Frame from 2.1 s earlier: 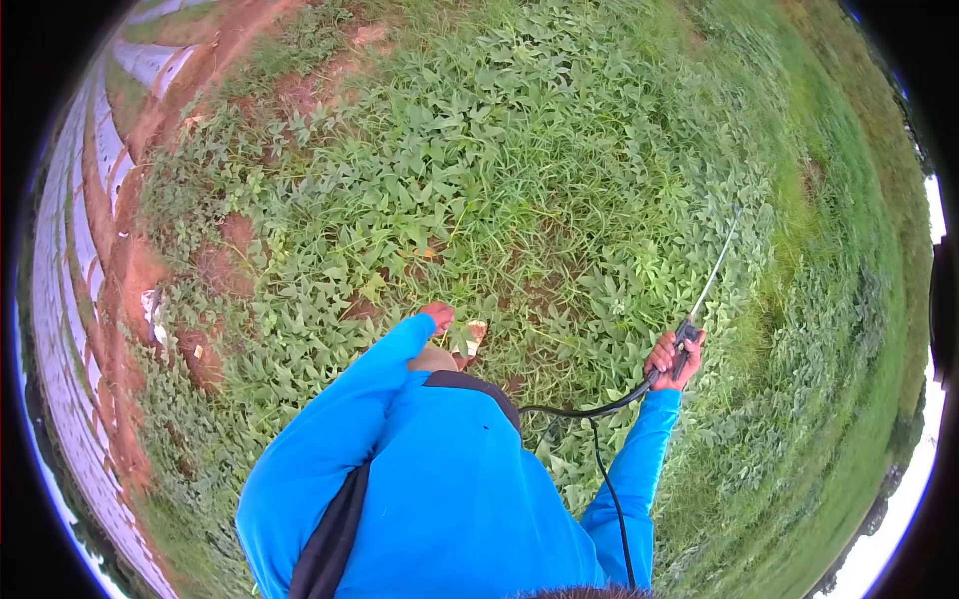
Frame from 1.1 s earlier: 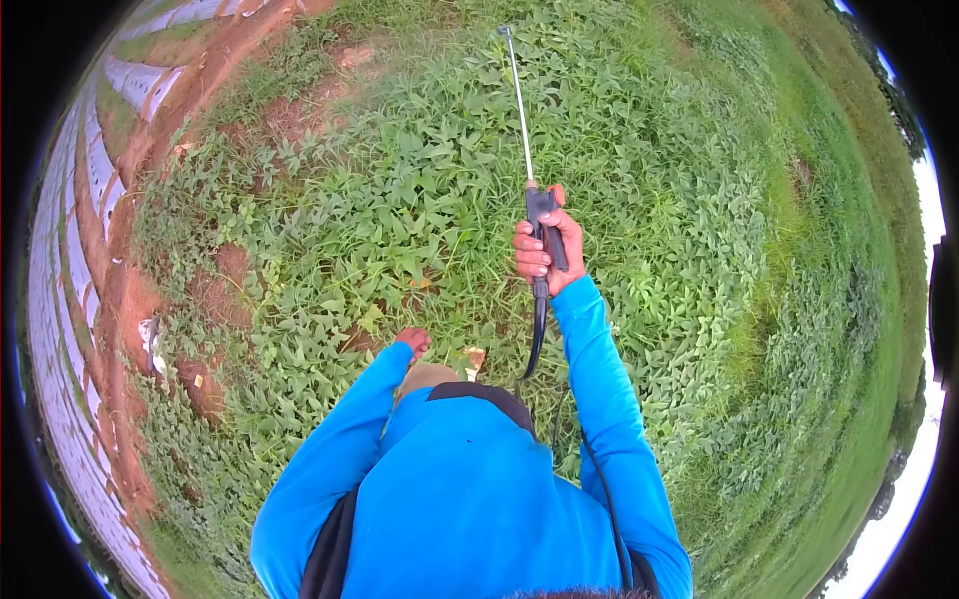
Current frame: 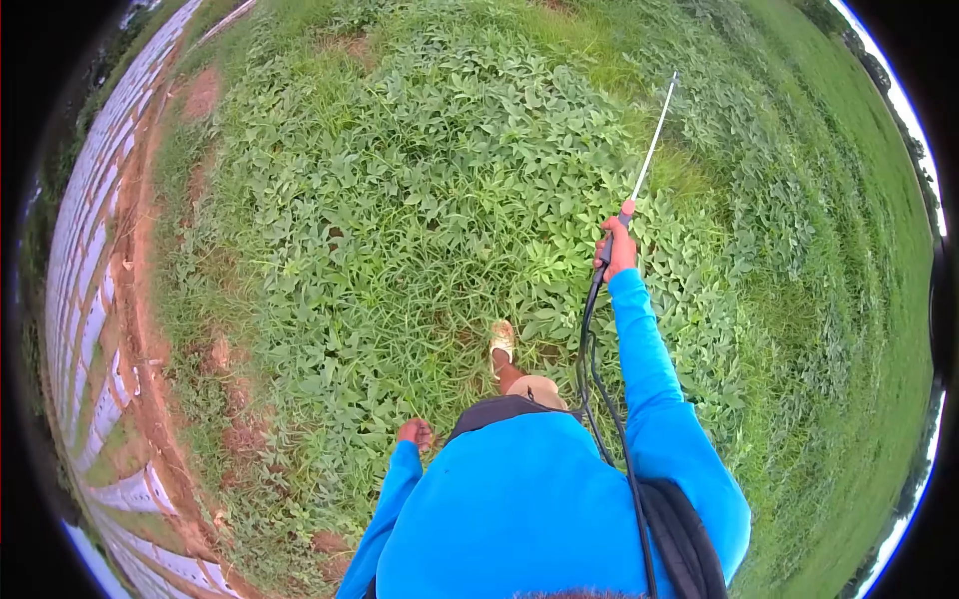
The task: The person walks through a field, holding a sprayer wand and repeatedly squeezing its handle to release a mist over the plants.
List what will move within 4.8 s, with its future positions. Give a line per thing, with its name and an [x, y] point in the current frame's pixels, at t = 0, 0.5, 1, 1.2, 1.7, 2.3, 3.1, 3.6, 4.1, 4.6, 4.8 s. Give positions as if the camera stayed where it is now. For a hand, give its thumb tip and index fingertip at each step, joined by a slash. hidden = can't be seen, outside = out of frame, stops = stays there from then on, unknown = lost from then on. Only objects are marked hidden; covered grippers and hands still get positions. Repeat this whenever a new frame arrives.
sprayer wand with black handle and metal lance: [632, 199] [507, 160] [308, 189] [250, 184] [290, 103] [491, 23] [403, 26] [287, 47] [255, 50] [351, 13] outside
left hand: [419, 420]/[425, 423] [378, 330]/[386, 333] [378, 322]/[384, 325] [351, 276]/[357, 280] [341, 263]/[346, 266] [348, 220]/[353, 225] [327, 174]/[333, 181] [332, 161]/[337, 166] [305, 133]/[311, 140] [336, 134]/[341, 138] [341, 146]/[347, 149]
right hand: [607, 223]/[607, 230] [525, 187]/[523, 200] [341, 188]/[345, 198] [276, 185]/[281, 193] [310, 110]/[313, 116] [485, 39]/[488, 48] [421, 27]/[420, 32] [309, 41]/[312, 45] [267, 51]/[273, 52] [363, 13]/[368, 16] [405, 3]/[409, 5]

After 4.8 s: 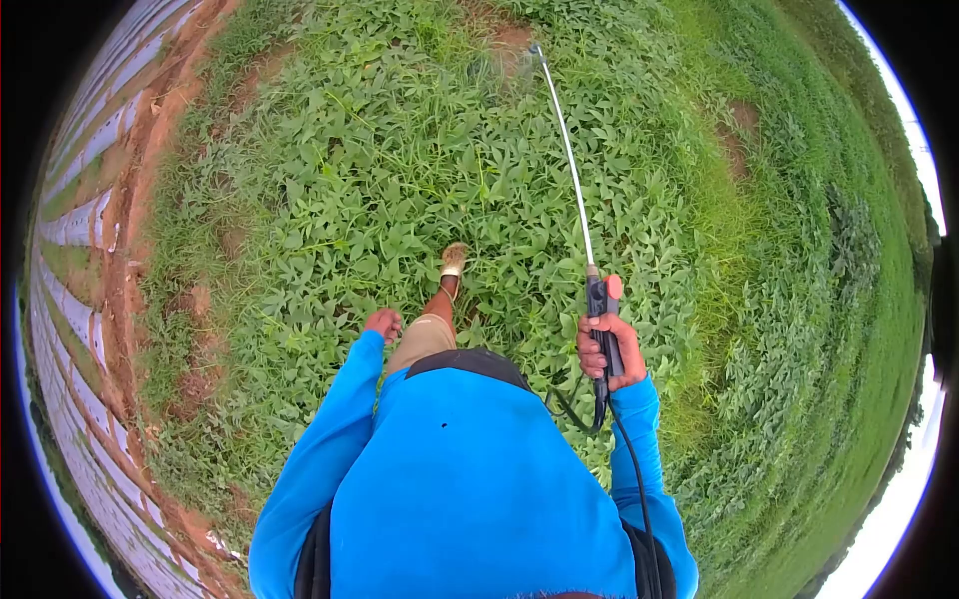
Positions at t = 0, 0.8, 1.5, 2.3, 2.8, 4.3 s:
sprayer wand with black handle and metal lance: [592, 267] [642, 147] [358, 9] outside [636, 19] outside
left hand: [392, 311]/[398, 317] [404, 217]/[410, 226] [381, 186]/[384, 192] [381, 172]/[386, 181] [397, 150]/[401, 158] outside
right hand: [596, 320]/[595, 330] [649, 180]/[636, 187] [387, 18]/[380, 28] outside [628, 29]/[623, 37] outside

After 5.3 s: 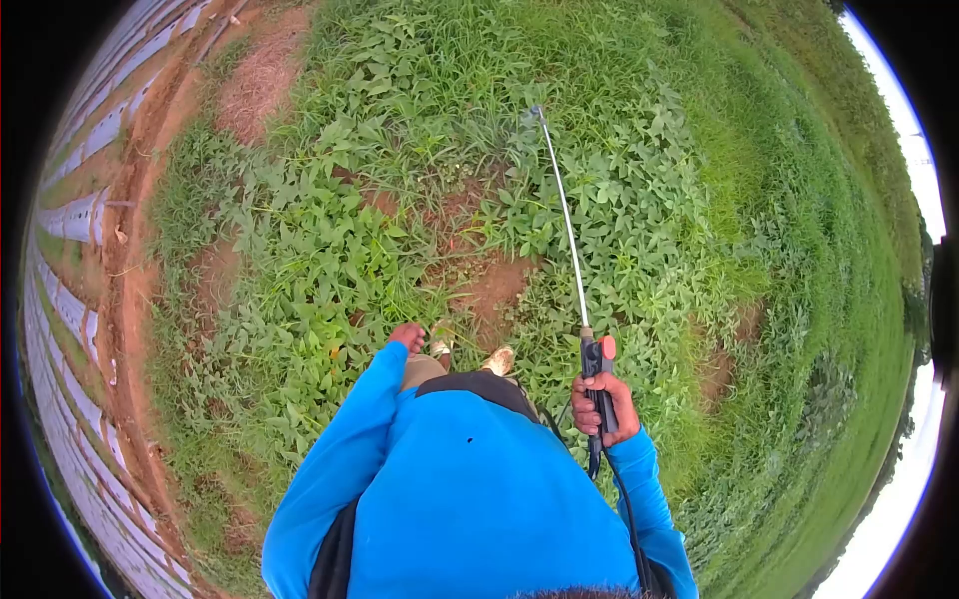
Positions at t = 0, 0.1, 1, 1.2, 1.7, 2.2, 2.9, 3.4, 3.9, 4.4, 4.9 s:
sprayer wand with black handle and metal lance: [586, 329] [622, 350] [717, 323] [667, 271] [431, 89] [441, 27] [687, 109] [718, 111] [599, 14] outside outside
left hand: [418, 326]/[422, 334] [426, 325]/[429, 332] [413, 326]/[416, 335] [413, 314]/[418, 320] [426, 209]/[430, 218] [406, 196]/[410, 203] [442, 161]/[444, 167] [469, 94]/[471, 102] [457, 91]/[457, 104] [488, 40]/[488, 48] [478, 30]/[479, 36]
right hand: [591, 383]/[590, 390] [622, 400]/[618, 407] [705, 342]/[695, 348] [663, 303]/[657, 311] [472, 108]/[468, 120] [468, 44]/[468, 52] [688, 125]/[684, 133] [706, 117]/[701, 123] [619, 33]/[615, 36] outside outside

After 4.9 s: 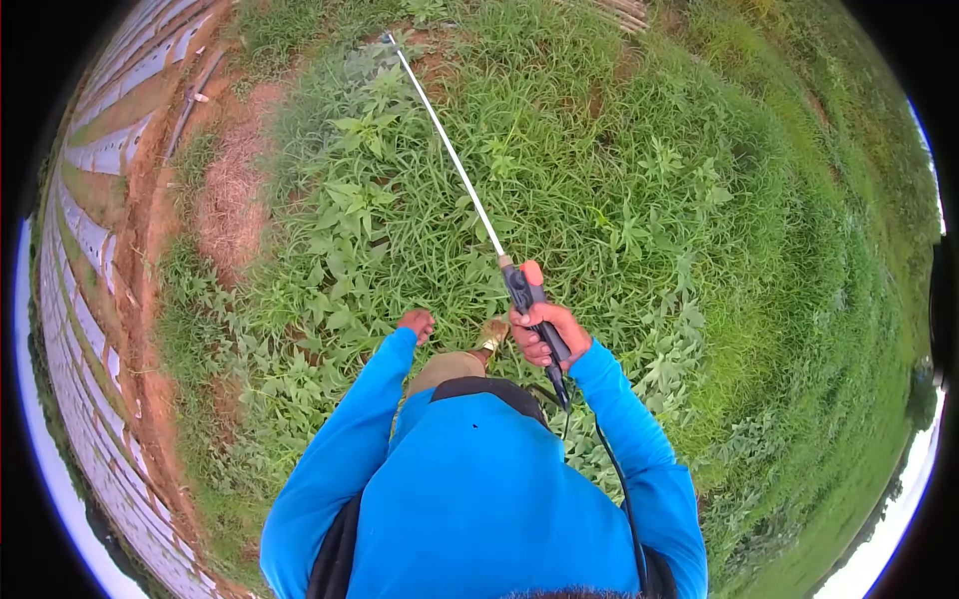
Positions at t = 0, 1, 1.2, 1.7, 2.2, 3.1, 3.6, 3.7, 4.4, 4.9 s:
sprayer wand with black handle and metal lance: [503, 259] [733, 366] [724, 285] [601, 174] [732, 96] [851, 159] [885, 166] [890, 175] [893, 253] [893, 230]
left hand: [429, 314]/[431, 321] [452, 283]/[451, 291] [443, 267]/[444, 276] [476, 274]/[479, 283] [583, 110]/[583, 121] [723, 115]/[719, 121] [776, 115]/[772, 118] [778, 115]/[775, 118] [817, 123]/[813, 124] [822, 148]/[817, 149]
right hand: [528, 317]/[528, 323] [723, 408]/[710, 406] [716, 331]/[703, 330] [621, 232]/[617, 240] [739, 127]/[735, 136] [850, 161]/[847, 161] [884, 165]/[880, 163] [887, 173]/[885, 172] [889, 244]/[888, 240] [894, 229]/[892, 227]

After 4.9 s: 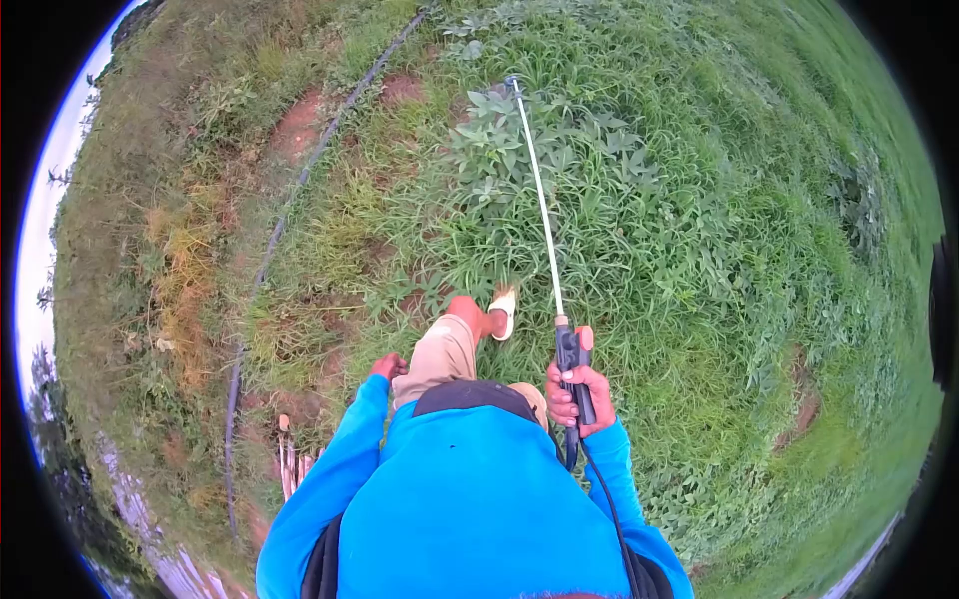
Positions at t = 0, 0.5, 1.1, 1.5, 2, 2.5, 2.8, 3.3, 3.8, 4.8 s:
sprayer wand with black handle and metal lance: [560, 317] [513, 40] outside outside outside outside outside outside outside outside
left hand: [395, 353]/[403, 360] [456, 192]/[462, 203] [450, 67]/[457, 73] [400, 22]/[406, 27] [350, 88]/[354, 94] [317, 48]/[320, 52] [349, 25]/[350, 29] outside/[429, 0] [450, 0]/[446, 3] outside
right hand: [569, 374]/[562, 380] [530, 61]/[528, 70] outside outside outside outside outside outside outside outside

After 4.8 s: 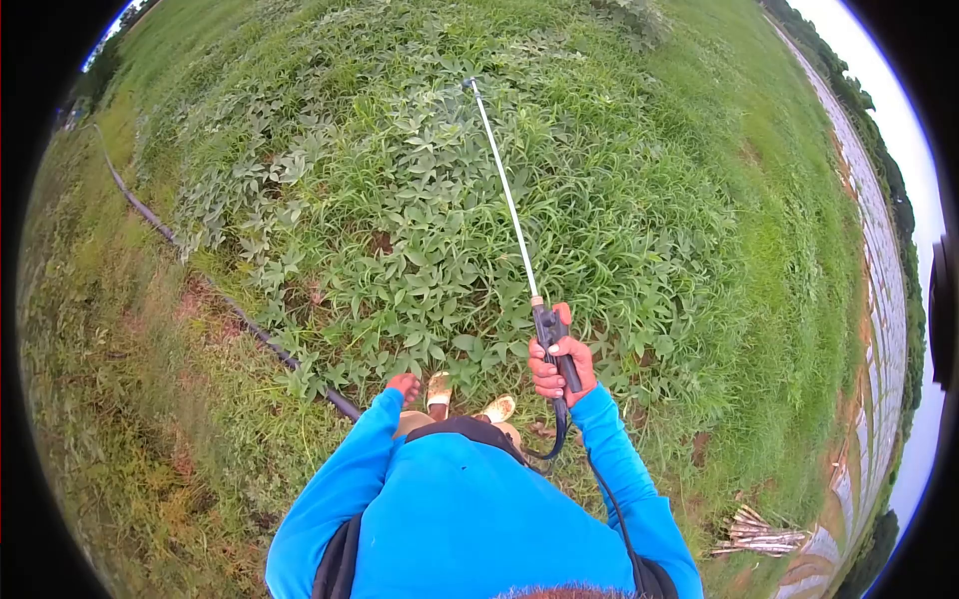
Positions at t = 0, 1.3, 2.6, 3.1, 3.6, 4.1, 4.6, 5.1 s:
sprayer wand with black handle and metal lance: [536, 298] [583, 204] [664, 137] [556, 33] [546, 0] [653, 61] [725, 127] [720, 105]
left hand: [414, 378]/[417, 385] [391, 366]/[394, 376] [469, 223]/[463, 234] [488, 153]/[488, 166] [474, 134]/[474, 145] [497, 131]/[495, 143] outside/[674, 7] outside
right hand: [555, 348]/[546, 355] [567, 222]/[566, 236] [670, 158]/[663, 160] [572, 51]/[566, 55] [552, 14]/[550, 18] [653, 71]/[650, 74] [717, 128]/[713, 133] [716, 109]/[712, 110]

